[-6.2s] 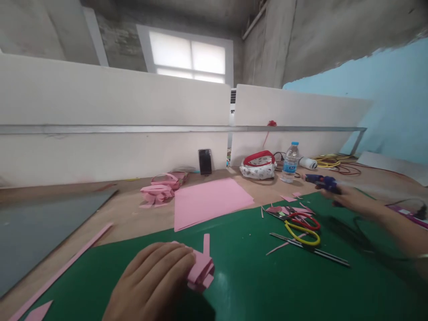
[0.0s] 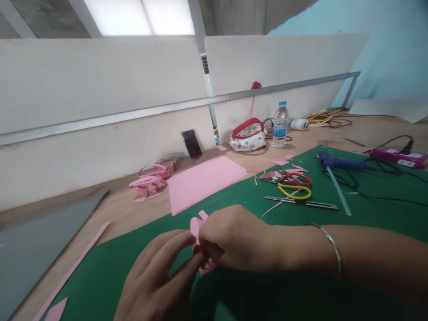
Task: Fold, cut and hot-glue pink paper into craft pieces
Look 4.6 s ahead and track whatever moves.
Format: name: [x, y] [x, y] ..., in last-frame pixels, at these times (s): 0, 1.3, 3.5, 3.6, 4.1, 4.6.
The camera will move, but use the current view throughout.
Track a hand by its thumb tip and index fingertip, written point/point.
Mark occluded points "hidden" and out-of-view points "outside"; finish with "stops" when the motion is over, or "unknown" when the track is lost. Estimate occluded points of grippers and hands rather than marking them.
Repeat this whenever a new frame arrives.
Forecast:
folded pink paper craft piece: [201, 247] [192, 236] [193, 234] [192, 233] [193, 233] [193, 254]
left hand: [195, 263]/[206, 255] [190, 255]/[194, 252] [189, 254]/[197, 243] [182, 256]/[191, 240] [184, 257]/[193, 254] [194, 248]/[190, 222]
right hand: [202, 248]/[208, 250] [202, 249]/[205, 253] [198, 246]/[202, 233] [200, 239]/[197, 231] [202, 238]/[209, 252] [206, 234]/[200, 240]

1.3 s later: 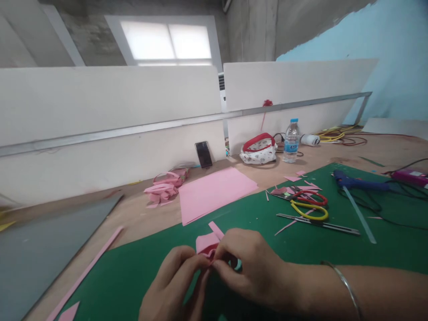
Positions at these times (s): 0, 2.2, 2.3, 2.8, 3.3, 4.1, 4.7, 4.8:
folded pink paper craft piece: [207, 249] [209, 247] [208, 246] [209, 246] [208, 269] [221, 292] [219, 287] [219, 285]
left hand: [205, 270]/[210, 267] [207, 268]/[213, 257] [199, 270]/[207, 253] [200, 271]/[208, 269] [210, 263]/[205, 234] [221, 277]/[225, 255] [215, 267]/[219, 246] [215, 265]/[218, 245]
right hand: [217, 265]/[220, 269] [213, 261]/[217, 247] [216, 254]/[213, 245] [219, 253]/[225, 269] [222, 249]/[216, 254] [224, 258]/[229, 270] [220, 254]/[213, 256] [220, 255]/[214, 248]

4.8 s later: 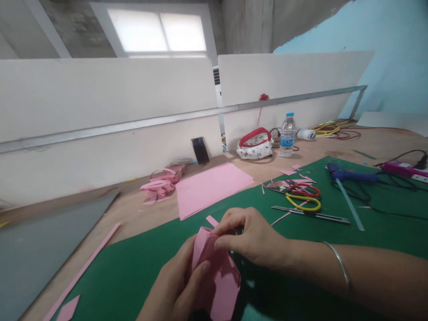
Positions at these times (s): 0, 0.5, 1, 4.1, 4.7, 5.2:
folded pink paper craft piece: [215, 274] [215, 277] [203, 266] [202, 250] stops
blue hot glue gun: [345, 174] [345, 174] [345, 174] [345, 174] [351, 156] [312, 242]
long pink paper strip: [84, 269] [84, 269] [84, 269] hidden hidden [246, 277]
left hand: [211, 256]/[214, 237] [213, 259]/[216, 241] [206, 247]/[207, 231] unknown
right hand: [215, 246]/[209, 240] [218, 249]/[219, 250] [212, 236]/[213, 223] [348, 160]/[346, 155] [344, 163]/[343, 163] [327, 267]/[331, 275]

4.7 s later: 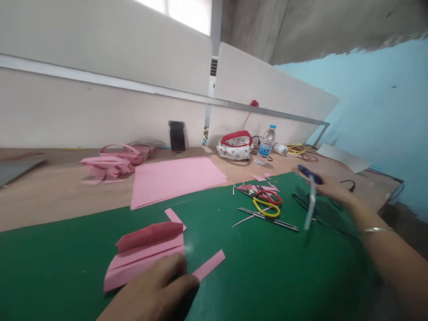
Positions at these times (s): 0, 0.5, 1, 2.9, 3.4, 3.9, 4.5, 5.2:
folded pink paper craft piece: [147, 253] [147, 253] [147, 253] [147, 253] [147, 253] [147, 253] [164, 250] [184, 251]
blue hot glue gun: [310, 176] [268, 248] [257, 250] [301, 189] [301, 193] stops
long pink paper strip: hidden [192, 282] [189, 280] hidden hidden hidden [220, 210] [216, 211]
right hand: [304, 181]/[303, 181] [275, 272]/[277, 279] [262, 276]/[270, 279] [313, 193]/[301, 186] [235, 243]/[227, 244] [187, 231]/[189, 238] [199, 218]/[206, 225] [194, 229]/[203, 237]

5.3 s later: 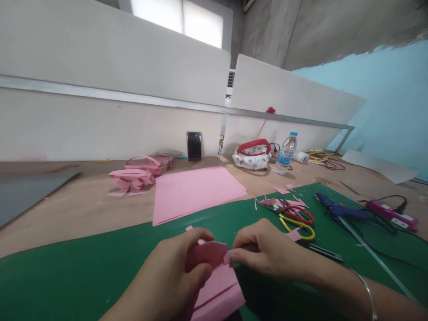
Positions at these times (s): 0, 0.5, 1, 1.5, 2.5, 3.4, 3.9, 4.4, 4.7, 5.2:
folded pink paper craft piece: [214, 281] [216, 282] [219, 286] [223, 291] [222, 262] [224, 255] [217, 246] [213, 247] [217, 247] [216, 235]
long pink paper strip: [262, 246] [290, 237] [285, 234] [285, 233] hidden hidden hidden hidden hidden [286, 225]
left hand: [198, 269]/[213, 247] [198, 272]/[216, 247] [202, 278]/[224, 251] [206, 276]/[221, 246] unknown
right hand: [225, 257]/[233, 265] [231, 263]/[229, 267] [233, 262]/[232, 264] [241, 272]/[250, 268] [236, 262]/[247, 263] [244, 255]/[252, 261] [243, 241]/[245, 250] [241, 250]/[241, 253] [236, 253]/[238, 259] [233, 264]/[229, 266]

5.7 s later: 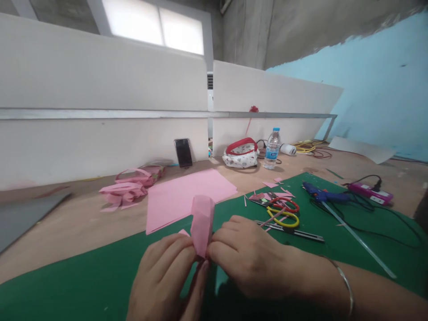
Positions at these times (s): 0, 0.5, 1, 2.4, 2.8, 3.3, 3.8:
left hand: [199, 266]/[203, 257] [184, 238]/[183, 245] [185, 232]/[178, 254] [191, 225]/[193, 228] [193, 227]/[200, 227] [187, 223]/[176, 218] [213, 264]/[209, 256]
right hand: [216, 263]/[214, 264] [228, 220]/[234, 225] [231, 218]/[229, 218] [225, 215]/[231, 216] [226, 224]/[228, 224] [220, 234]/[223, 232] [208, 252]/[205, 250]

